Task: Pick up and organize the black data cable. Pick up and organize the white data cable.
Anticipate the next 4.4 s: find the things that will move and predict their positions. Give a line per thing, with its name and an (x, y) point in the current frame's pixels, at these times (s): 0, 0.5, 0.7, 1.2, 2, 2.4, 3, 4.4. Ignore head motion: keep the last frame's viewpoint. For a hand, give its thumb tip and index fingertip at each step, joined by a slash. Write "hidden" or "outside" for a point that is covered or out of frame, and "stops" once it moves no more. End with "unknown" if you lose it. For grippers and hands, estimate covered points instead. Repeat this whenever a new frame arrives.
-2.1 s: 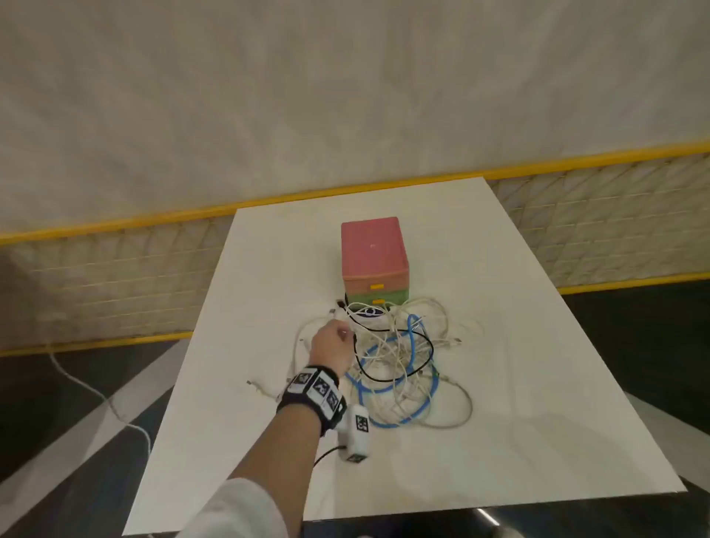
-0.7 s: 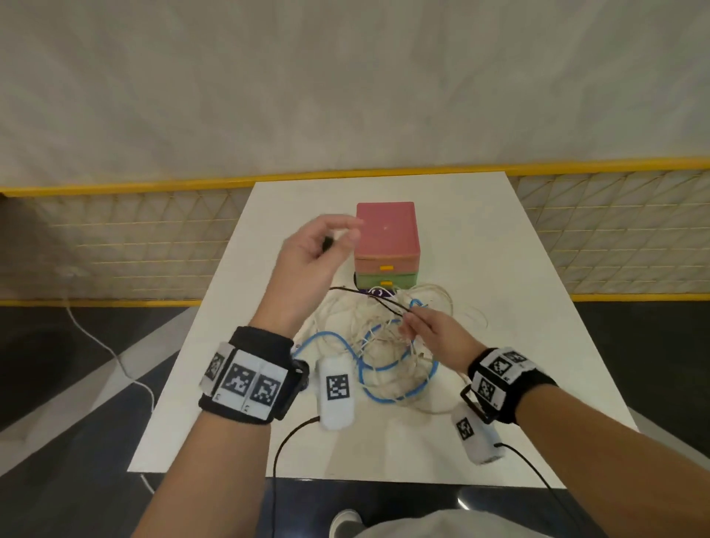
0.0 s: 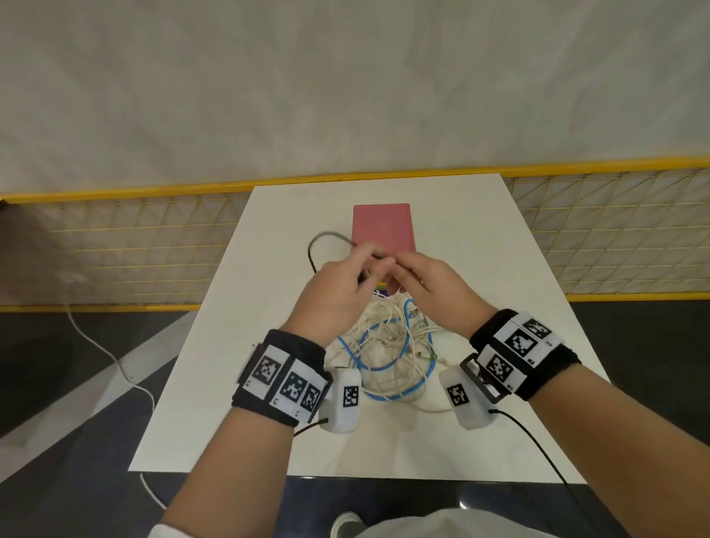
black data cable: (316, 237) (304, 274) (304, 247) (299, 281) (312, 315) (313, 314) (337, 360) hidden
white data cable: hidden hidden hidden (414, 333) (408, 287) (398, 298) (382, 281) (390, 198)
left hand: (390, 259)/(391, 251) (377, 287)/(366, 308) (354, 266)/(342, 227) (330, 305)/(346, 311) (399, 278)/(409, 299) (394, 254)/(400, 283) (388, 270)/(388, 284) (395, 246)/(393, 225)
right hand: (390, 266)/(388, 282) (386, 297)/(378, 303) (370, 266)/(351, 253) (429, 337)/(425, 342) (418, 290)/(415, 300) (398, 306)/(397, 325) (390, 267)/(389, 285) (393, 244)/(386, 252)

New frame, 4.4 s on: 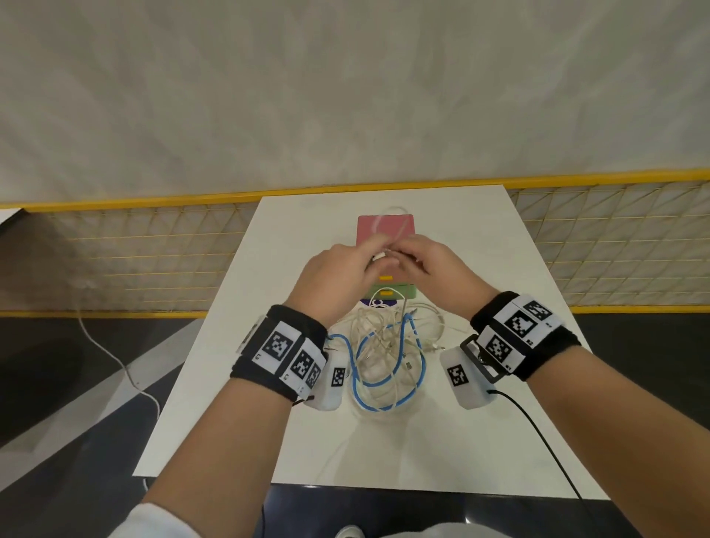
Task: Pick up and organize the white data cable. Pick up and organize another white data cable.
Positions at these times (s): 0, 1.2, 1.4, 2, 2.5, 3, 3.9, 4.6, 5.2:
black data cable: hidden hidden (326, 318) (291, 367) (297, 392) (287, 396) (311, 351) (297, 328) (306, 325)
white data cable: (390, 211) (289, 284) (375, 231) (312, 282) (308, 293) (324, 265) (312, 240) (324, 261) (334, 255)
white data cable: hidden hidden hidden hidden hidden (331, 352) (346, 284) (328, 289) (364, 258)
left hand: (395, 257)/(394, 237) (400, 262)/(403, 230) (371, 227)/(354, 233) (287, 258)/(294, 246) (278, 283)/(291, 281) (282, 293)/(259, 323) (344, 256)/(352, 246) (323, 238)/(316, 239) (294, 233)/(302, 195)
right hand: (394, 255)/(387, 263) (397, 257)/(392, 272) (395, 252)/(387, 256) (375, 270)/(377, 287) (327, 338)/(329, 346) (338, 364)/(338, 355) (355, 263)/(340, 259) (371, 283)/(373, 297) (387, 276)/(387, 292)

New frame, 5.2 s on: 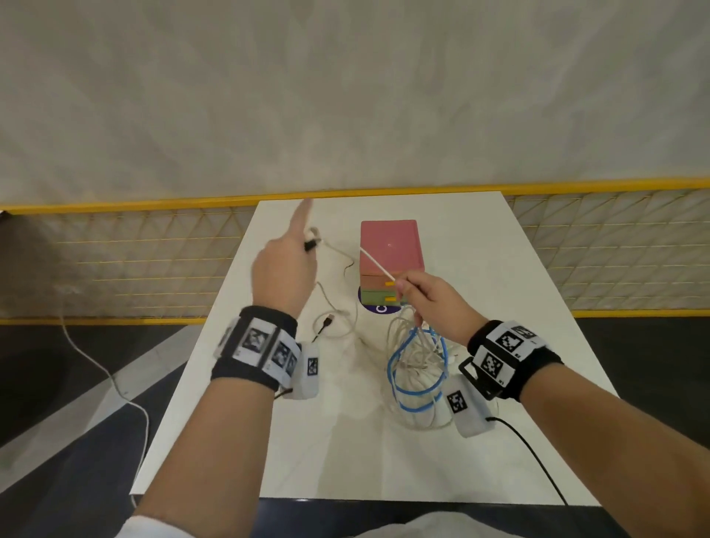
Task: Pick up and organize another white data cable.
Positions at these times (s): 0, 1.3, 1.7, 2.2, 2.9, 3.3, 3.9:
black data cable: (318, 333) hidden (323, 342) (341, 354) hidden hidden (315, 373)
white data cable: (346, 261) (335, 250) (306, 239) (328, 248) (330, 249) (345, 257) (335, 254)
white data cable: (377, 264) (390, 288) (388, 280) (404, 272) (358, 327) (364, 349) (342, 351)
left hand: (306, 239)/(314, 200) (369, 273)/(373, 248) (340, 260)/(352, 254) (374, 261)/(378, 260) (363, 263)/(366, 272) (384, 294)/(388, 282) (317, 275)/(316, 287)
right hand: (399, 282)/(400, 299) (415, 304)/(411, 316) (434, 310)/(431, 321) (424, 300)/(423, 312) (448, 315)/(447, 331) (388, 304)/(385, 304) (371, 294)/(364, 301)

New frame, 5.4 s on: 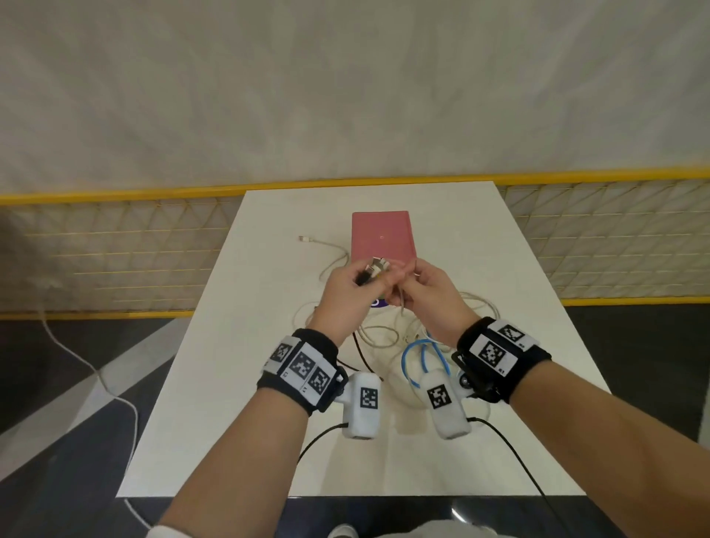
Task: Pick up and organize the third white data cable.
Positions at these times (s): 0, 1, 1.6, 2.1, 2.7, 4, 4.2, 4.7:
black data cable: (362, 355) (297, 323) (314, 330) (326, 336) (322, 335) (316, 384) (324, 389) (314, 339)
white data cable: (379, 339) (337, 326) (339, 330) (345, 321) (349, 326) (342, 361) (352, 372) (375, 380)
white data cable: (402, 297) (372, 276) (385, 253) (380, 252) (383, 265) (346, 253) (344, 258) (308, 289)
left hand: (397, 272)/(396, 271) (307, 198)/(306, 221) (330, 229)/(328, 224) (333, 219)/(331, 229) (326, 224)/(330, 205) (344, 287)/(337, 264) (348, 289)/(337, 307) (393, 291)/(376, 322)
right hand: (392, 272)/(396, 281) (429, 285)/(424, 300) (432, 290)/(426, 309) (429, 290)/(424, 307) (436, 293)/(435, 309) (377, 265)/(353, 248) (430, 301)/(419, 312) (445, 365)/(438, 368)

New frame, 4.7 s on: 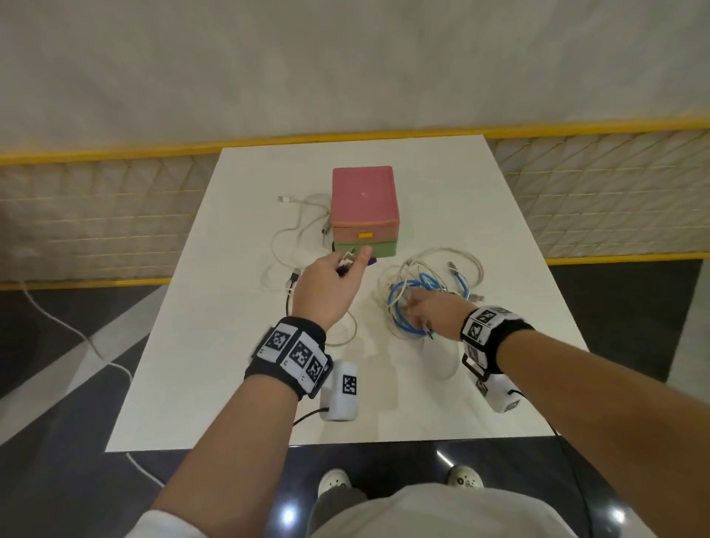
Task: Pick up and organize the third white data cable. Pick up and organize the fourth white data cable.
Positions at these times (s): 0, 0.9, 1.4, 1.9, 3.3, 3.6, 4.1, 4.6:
black data cable: (288, 297) (371, 328) (354, 292) (323, 304) (341, 313) (298, 296) stops
white data cable: (351, 336) (388, 310) (330, 296) (331, 283) (350, 285) (378, 321) (370, 317) (368, 316)
white data cable: (408, 305) (403, 266) (383, 269) (376, 222) (387, 230) (364, 234) (402, 259) (394, 248)
left hand: (369, 246)/(352, 279) (411, 240)/(406, 242) (334, 170)/(328, 213) (334, 181)/(334, 205) (364, 207)/(364, 207) (414, 259)/(414, 225) (396, 258)/(392, 254) (383, 246)/(389, 244)
right hand: (425, 321)/(418, 325) (404, 276)/(400, 278) (411, 282)/(414, 298) (422, 263)/(432, 282) (435, 277)/(441, 296) (410, 260)/(407, 272) (413, 267)/(410, 275) (405, 273)/(402, 250)

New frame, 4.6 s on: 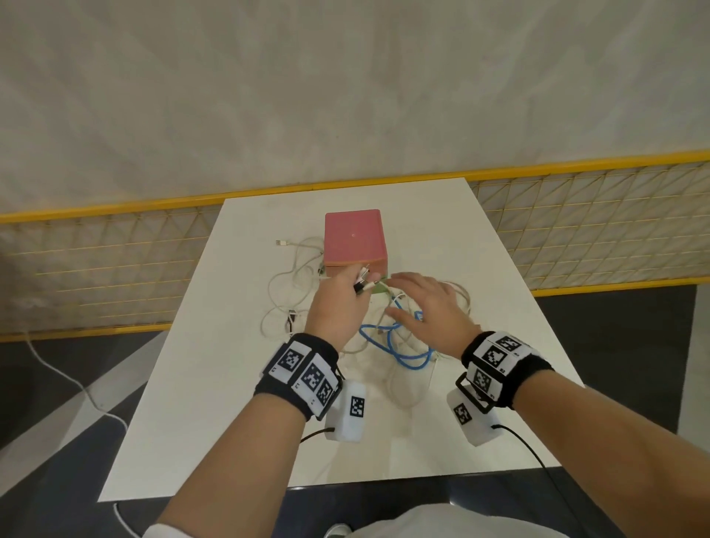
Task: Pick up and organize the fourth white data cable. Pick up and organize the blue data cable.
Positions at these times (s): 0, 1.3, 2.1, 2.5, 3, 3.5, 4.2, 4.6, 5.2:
black data cable: (291, 326) (327, 393) (352, 346) (362, 320) (340, 355) (356, 357) (343, 349) (352, 353) (339, 355)
white data cable: (357, 348) (340, 354) (371, 327) (367, 335) (363, 346) (370, 334) (368, 338) (368, 340) (352, 319)
white data cable: (271, 288) (259, 276) stops
white data cable: (379, 283) (300, 269) (305, 272) (289, 288) (295, 290) (295, 291) (294, 290) (295, 290) hidden
blue data cable: (399, 344) (379, 357) (401, 316) (387, 314) (397, 334) (414, 319) (389, 328) (398, 315) (373, 243)
left hand: (368, 281)/(373, 279) (317, 290)/(318, 301) (361, 244)/(362, 258) (344, 227)/(349, 256) (391, 280)/(387, 293) (390, 269)/(392, 242) (387, 264)/(384, 263) (400, 277)/(397, 271) (333, 250)/(332, 257)
right hand: (391, 306)/(387, 285) (398, 322)/(396, 316) (418, 273)/(407, 246) (392, 309)/(380, 317) (398, 284)/(401, 302) (405, 281)/(405, 296) (409, 277)/(408, 291) (411, 282)/(408, 295) (421, 294)/(421, 302)

